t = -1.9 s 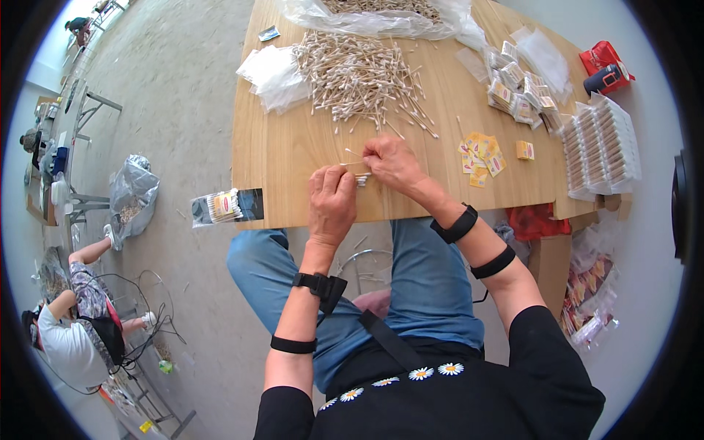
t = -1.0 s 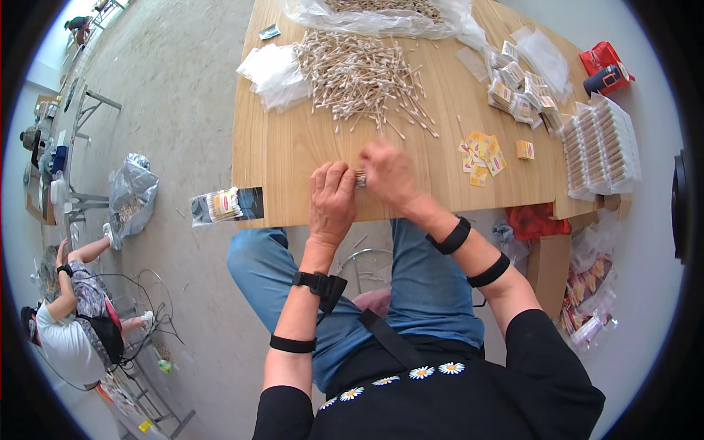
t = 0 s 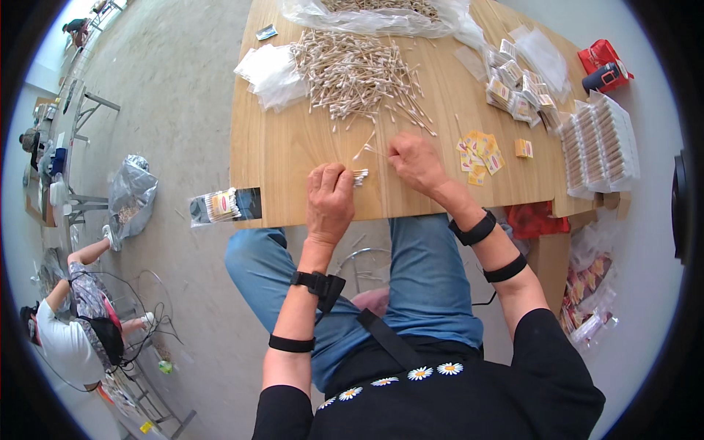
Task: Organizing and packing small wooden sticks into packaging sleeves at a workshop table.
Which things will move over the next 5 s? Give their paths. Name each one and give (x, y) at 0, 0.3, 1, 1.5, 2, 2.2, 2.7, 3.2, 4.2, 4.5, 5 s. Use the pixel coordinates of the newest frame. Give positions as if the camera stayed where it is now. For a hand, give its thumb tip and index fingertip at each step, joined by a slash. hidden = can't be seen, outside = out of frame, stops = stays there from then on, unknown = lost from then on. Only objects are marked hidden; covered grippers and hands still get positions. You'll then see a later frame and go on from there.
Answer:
wooden cotton swab: (364, 146) (364, 146) (364, 146) (364, 146) (338, 154) (338, 151) hidden hidden hidden hidden hidden
wooden cotton swab: hidden (375, 134) (356, 135) (354, 132) (343, 137) (345, 149) hidden hidden hidden hidden hidden
left hand: (350, 182)/(350, 175) (350, 183)/(350, 175) (352, 180)/(352, 173) (352, 180)/(351, 173) (351, 180)/(351, 173) (351, 180)/(352, 172) (353, 183)/(351, 171) (353, 183)/(352, 172) (350, 182)/(350, 172) (352, 179)/(351, 171) (346, 204)/(344, 171)
right hand: (395, 153)/(397, 154) (389, 142)/(390, 140) (386, 128)/(387, 128) (374, 134)/(371, 131) (357, 144)/(355, 142) (358, 147)/(357, 147) (391, 134)/(392, 132) (391, 143)/(389, 139) (422, 118)/(425, 119) (393, 146)/(399, 131) (359, 230)/(357, 166)

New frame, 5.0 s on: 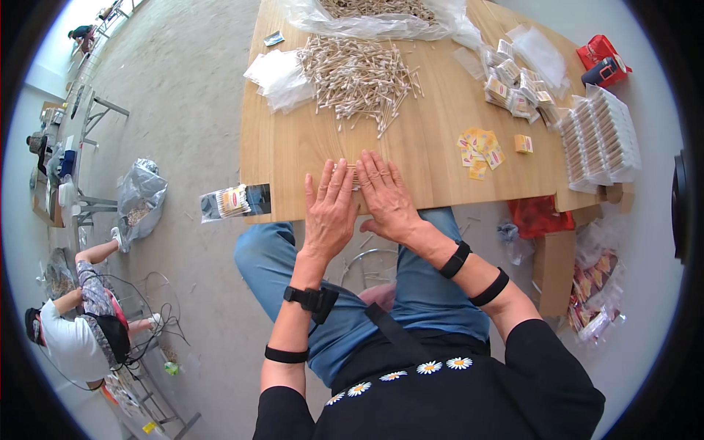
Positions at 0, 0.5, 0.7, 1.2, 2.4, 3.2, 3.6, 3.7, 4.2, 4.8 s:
bunch of wooden cotton swabs: (355, 178) hidden hidden hidden (336, 182) stops
left hand: (350, 201)/(348, 170) (357, 223)/(349, 168) (350, 216)/(343, 165) (340, 201)/(327, 163) (341, 230)/(327, 197) unknown
right hand: (363, 227)/(360, 165) (360, 215)/(355, 162) (355, 206)/(350, 163) (344, 204)/(339, 165) (348, 207)/(342, 165) (352, 204)/(342, 163) stops

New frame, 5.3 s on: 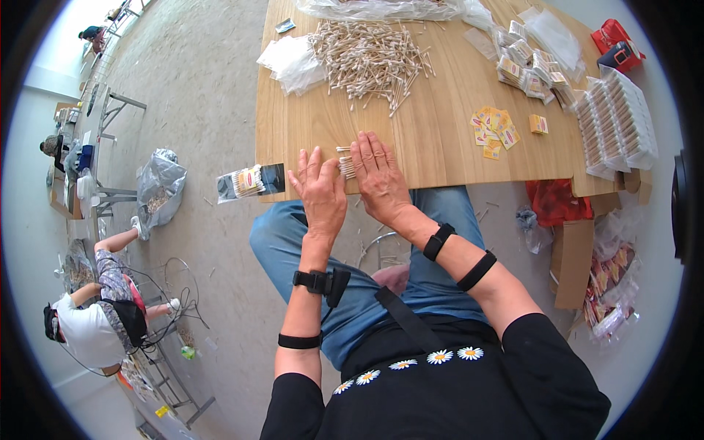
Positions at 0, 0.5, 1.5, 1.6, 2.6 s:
left hand: (340, 177)/(336, 163) (340, 177)/(336, 162) (352, 201)/(345, 156) (351, 199)/(345, 154) (352, 190)/(347, 148)

